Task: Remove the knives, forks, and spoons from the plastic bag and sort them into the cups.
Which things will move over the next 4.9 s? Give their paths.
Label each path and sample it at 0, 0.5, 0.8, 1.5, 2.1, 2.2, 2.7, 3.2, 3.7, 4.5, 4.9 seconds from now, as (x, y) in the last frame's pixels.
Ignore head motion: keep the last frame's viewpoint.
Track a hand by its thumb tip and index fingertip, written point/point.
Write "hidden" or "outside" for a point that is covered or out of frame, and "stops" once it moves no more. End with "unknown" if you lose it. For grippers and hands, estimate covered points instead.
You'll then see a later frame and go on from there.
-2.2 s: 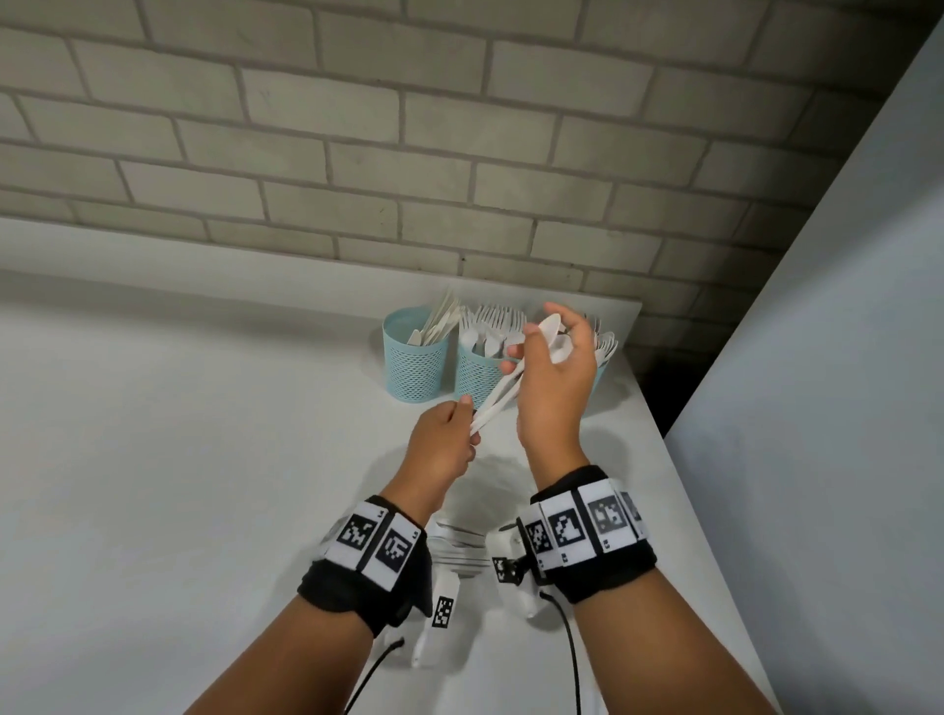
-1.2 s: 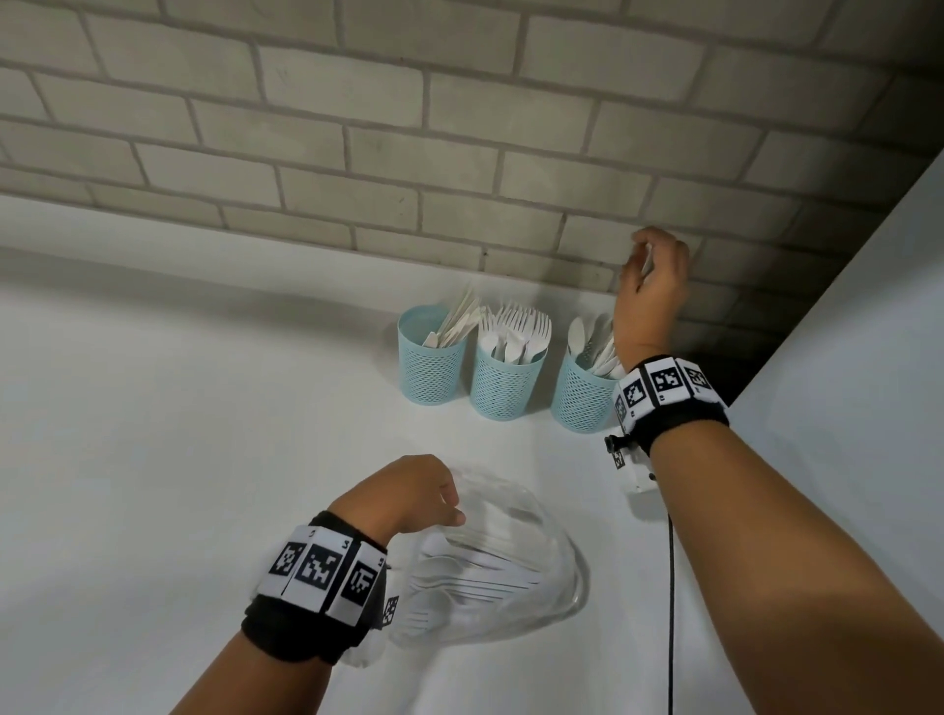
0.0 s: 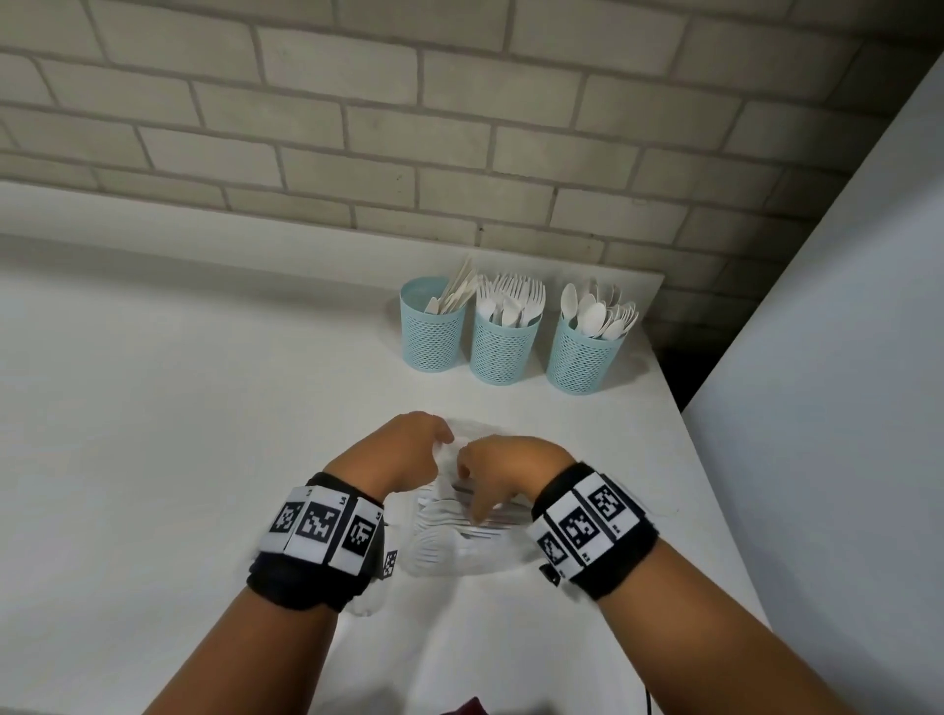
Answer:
clear plastic bag: (465, 519) (458, 517) (461, 501) (476, 503) (480, 505) (495, 498) stops
white plastic spoon: hidden hidden hidden hidden (517, 416) (516, 391) (494, 382) (563, 299) (586, 309) hidden hidden
white plastic fork: hidden hidden (461, 477) (465, 451) (494, 416) (495, 392) (476, 372) (462, 352) (477, 347) (489, 351) (568, 252)
left hand: (421, 459)/(452, 430) (420, 502)/(450, 426) (404, 467)/(438, 429) (414, 457)/(440, 446) (453, 444)/(446, 407) (473, 425)/(462, 398) (484, 379)/(506, 392) (462, 356)/(478, 377) (471, 350)/(499, 362) (478, 372)/(476, 387) (469, 448)/(449, 375)
right hand: (475, 521)/(466, 483) (466, 529)/(460, 483) (471, 496)/(482, 489) (470, 479)/(485, 477) (479, 408)/(466, 418) (482, 370)/(467, 383) (476, 338)/(448, 362) (598, 243)/(587, 240) (591, 278)/(590, 276) (474, 333)/(488, 329) (606, 214)/(593, 218)

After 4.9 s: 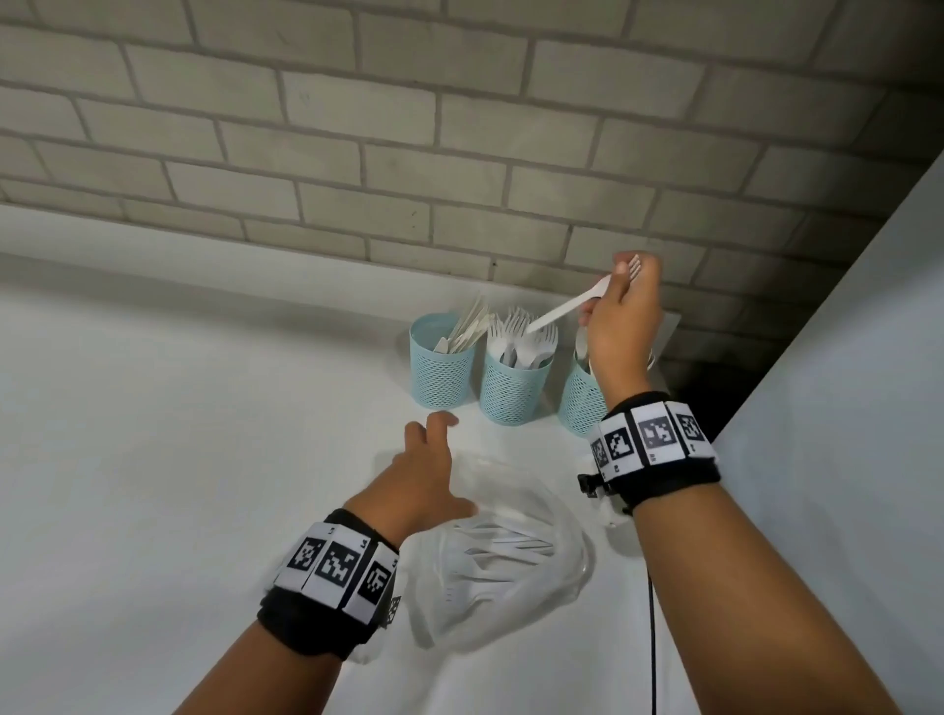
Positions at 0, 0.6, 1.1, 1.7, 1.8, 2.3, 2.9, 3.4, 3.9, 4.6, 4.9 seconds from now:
clear plastic bag: (501, 553) (493, 554) (464, 556) (474, 549) (474, 547) (478, 548) (495, 555) stops
white plastic fork: (583, 298) (520, 343) hidden hidden hidden hidden hidden hidden hidden hidden hidden
bunch of white plastic forks: hidden hidden hidden hidden hidden (470, 526) (532, 465) (527, 403) (514, 403) (519, 408) (522, 405)
bunch of white plastic knives: hidden hidden hidden hidden hidden hidden (506, 449) (506, 403) (496, 406) (492, 414) (498, 415)
white plastic fork: hidden hidden hidden hidden hidden hidden hidden (493, 550) (477, 557) stops
left hand: (474, 500)/(456, 419) (449, 529)/(441, 459) (418, 545)/(449, 498) (430, 540)/(449, 473) (431, 539)/(451, 472) (426, 540)/(439, 469) (457, 540)/(453, 479) (512, 426)/(536, 440) (504, 415)/(522, 436) (491, 417)/(513, 424) (497, 421)/(514, 419)
right hand: (623, 262)/(609, 264) (528, 342)/(519, 334) (484, 534)/(470, 518) (485, 558)/(475, 517) (478, 559)/(479, 538) (470, 567)/(480, 532) (495, 484)/(491, 489) (496, 389)/(468, 404) (492, 385)/(459, 399) (504, 382)/(484, 391) (523, 361)/(493, 374)

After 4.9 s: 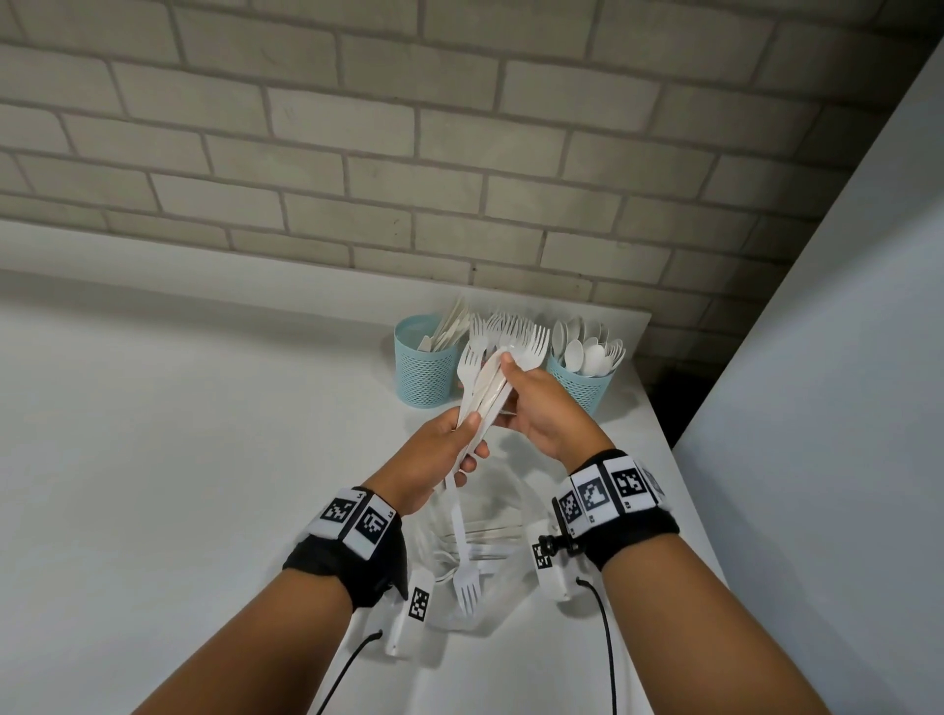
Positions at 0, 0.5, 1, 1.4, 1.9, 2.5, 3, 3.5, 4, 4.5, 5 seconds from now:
bunch of white plastic forks: (501, 395) (547, 358) (514, 370) (539, 322) (532, 307) (517, 313) (499, 330) hidden hidden hidden hidden
bunch of white plastic knives: (479, 405) (486, 395) (488, 402) (485, 394) (458, 356) (438, 355) (439, 360) (443, 363) (453, 381) (451, 387) (456, 277)
left hand: (479, 411)/(495, 409) (476, 405)/(492, 412) (489, 408)/(501, 419) (475, 406)/(492, 421) (453, 372)/(473, 380) (435, 369)/(457, 377) (435, 375)/(457, 383) (438, 379)/(461, 387) (459, 382)/(480, 384) (453, 364)/(478, 395) (463, 435)/(445, 442)
right hand: (501, 355)/(474, 368) (581, 298)/(554, 303) (497, 338)/(493, 353) (588, 278)/(577, 274) (573, 282)/(574, 269) (556, 300)/(548, 266) (516, 313)/(488, 272) (515, 301)/(506, 306) (445, 321)/(445, 306) (440, 359)/(443, 346) (475, 247)/(475, 240)

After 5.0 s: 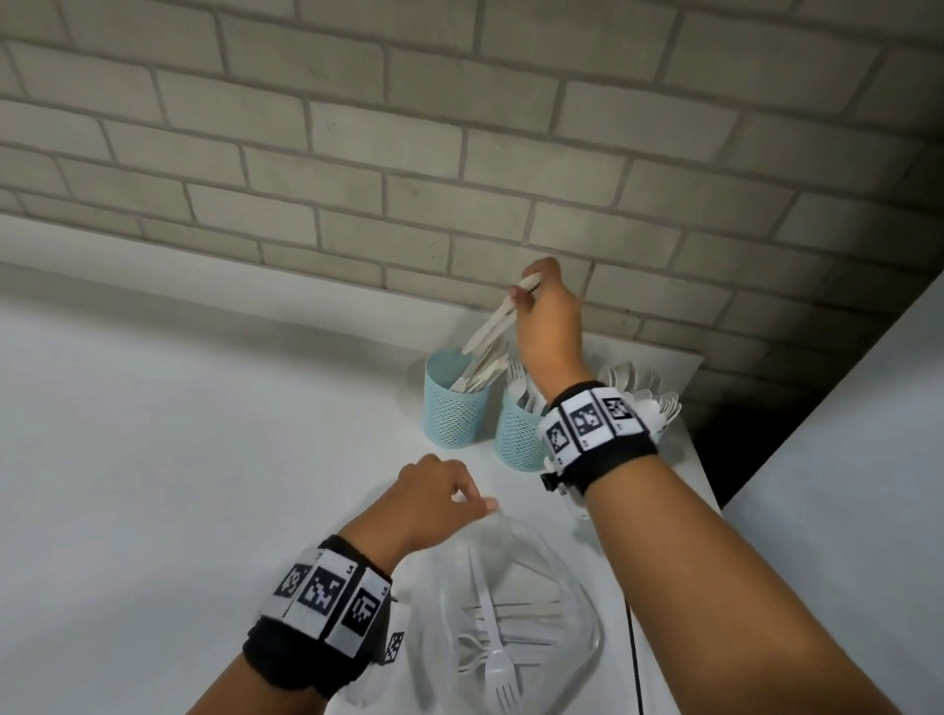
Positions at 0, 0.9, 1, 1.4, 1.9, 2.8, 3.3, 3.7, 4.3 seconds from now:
clear plastic bag: (509, 619) (504, 630) (498, 633) (478, 638) (482, 627) (493, 610) (511, 620) stops
bunch of white plastic forks: hidden hidden hidden hidden hidden (495, 592) (536, 529) (529, 524) (535, 458)
bunch of white plastic knives: hidden hidden hidden hidden hidden hidden (512, 524) (502, 507) (496, 501)
left hand: (498, 499)/(476, 504) (475, 584)/(469, 555) (471, 605)/(466, 557) (440, 618)/(458, 541) (432, 611)/(463, 541) (412, 589)/(458, 531) (511, 511)/(524, 501) (511, 469)/(534, 491) (511, 456)/(536, 477)
right hand: (523, 286)/(523, 278) (495, 478)/(496, 491) (499, 536)/(494, 547) (497, 603)/(480, 613) (501, 645)/(492, 608) (512, 619)/(516, 612) (503, 524)/(490, 541) (509, 466)/(471, 521) (528, 420)/(507, 446)

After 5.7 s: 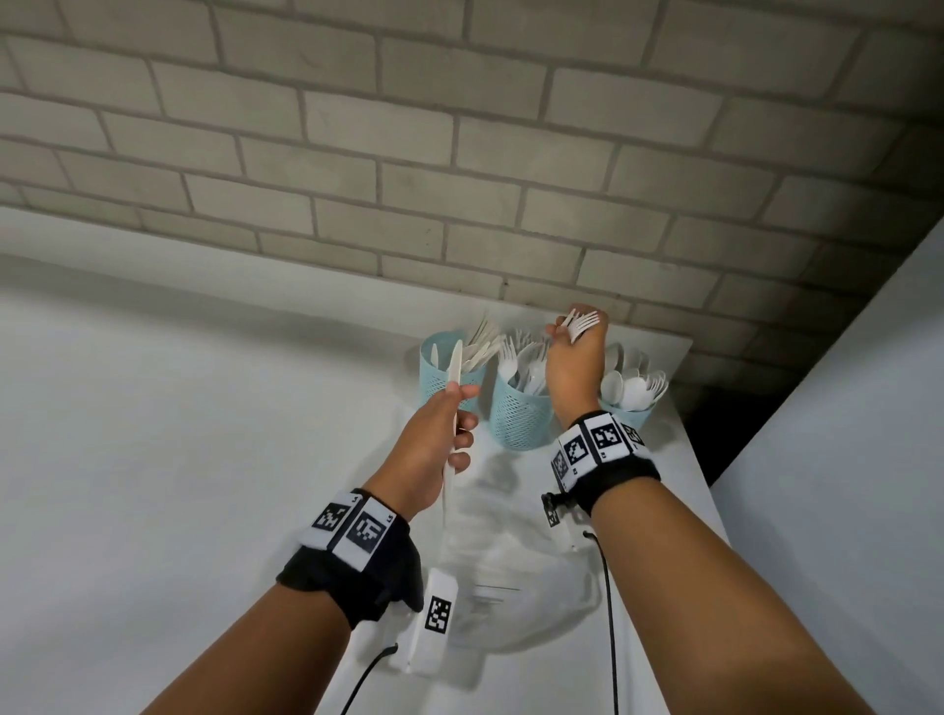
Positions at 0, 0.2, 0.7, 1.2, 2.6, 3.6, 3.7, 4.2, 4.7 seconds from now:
clear plastic bag: (513, 575) (513, 575) (513, 575) (513, 575) (513, 575) (487, 575) (489, 575) (480, 575) (496, 563)
bunch of white plastic forks: (568, 336) (561, 343) (534, 363) hidden hidden hidden hidden hidden hidden
bunch of white plastic knives: (451, 420) (456, 431) (454, 441) (456, 459) hidden hidden hidden hidden hidden
bunch of white plastic forks: hidden hidden hidden hidden (475, 602) (450, 589) (453, 588) (512, 543) (558, 469)
left hand: (456, 379)/(482, 388) (463, 395)/(487, 399) (463, 416)/(481, 404) (462, 445)/(479, 425) (440, 547)/(458, 538) (417, 575)/(447, 511) (418, 570)/(444, 509) (398, 571)/(432, 517) (494, 580)/(481, 504)
right hand: (563, 332)/(567, 311) (553, 335)/(583, 289) (538, 343)/(540, 326) (449, 396)/(439, 377) (475, 419)/(466, 432) (460, 594)/(468, 566) (463, 586)/(468, 562) (513, 579)/(496, 570) (525, 439)/(507, 458)

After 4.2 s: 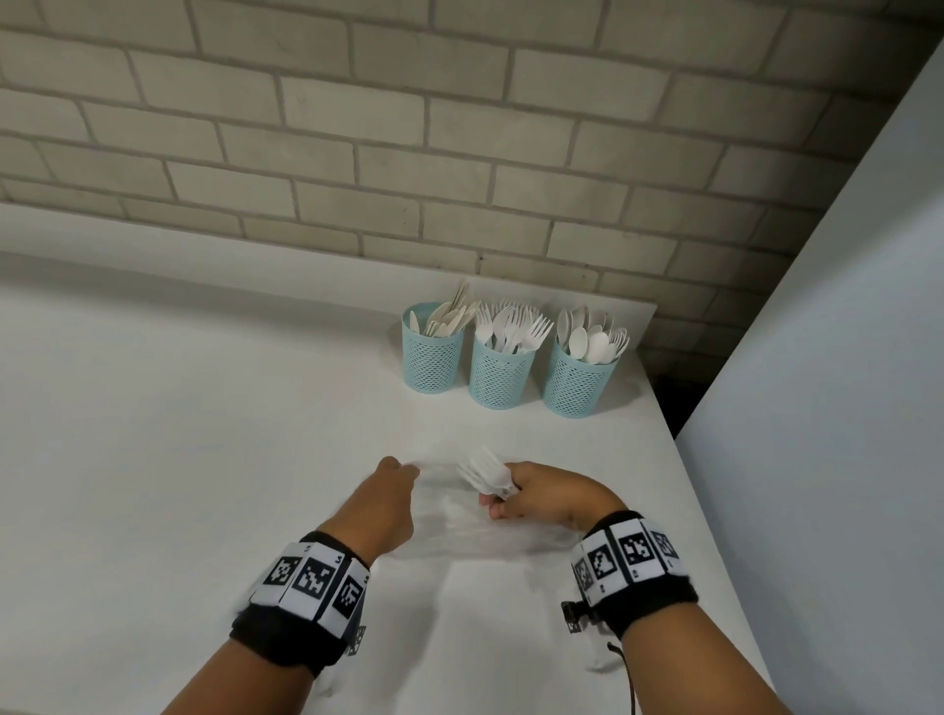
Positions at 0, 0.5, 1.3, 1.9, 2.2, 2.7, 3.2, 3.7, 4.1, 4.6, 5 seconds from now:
clear plastic bag: (465, 513) (477, 498) stops
bunch of white plastic forks: (491, 478) (526, 401) (476, 406) (487, 382) (553, 284) (524, 292) (501, 332) hidden hidden hidden hidden
bunch of white plastic knives: hidden (502, 416) (440, 410) (442, 388) (438, 384) (439, 383) (439, 384) (441, 374) (453, 369) (498, 269) (445, 293)
left hand: (389, 509)/(419, 465) (474, 503)/(461, 445) (469, 399)/(481, 404) (463, 385)/(475, 391) (456, 371)/(470, 385) (453, 361)/(469, 381) (446, 367)/(467, 376) (457, 374)/(469, 365) (450, 377)/(466, 382) (426, 351)/(385, 317) (455, 358)/(396, 300)
right hand: (494, 512)/(478, 504) (497, 381)/(481, 397) (468, 380)/(464, 369) (485, 350)/(477, 345) (560, 258)/(555, 250) (518, 279)/(530, 267) (508, 297)/(506, 301) (448, 303)/(462, 286) (456, 336)/(455, 328) (521, 234)/(538, 213) (457, 253)/(454, 251)

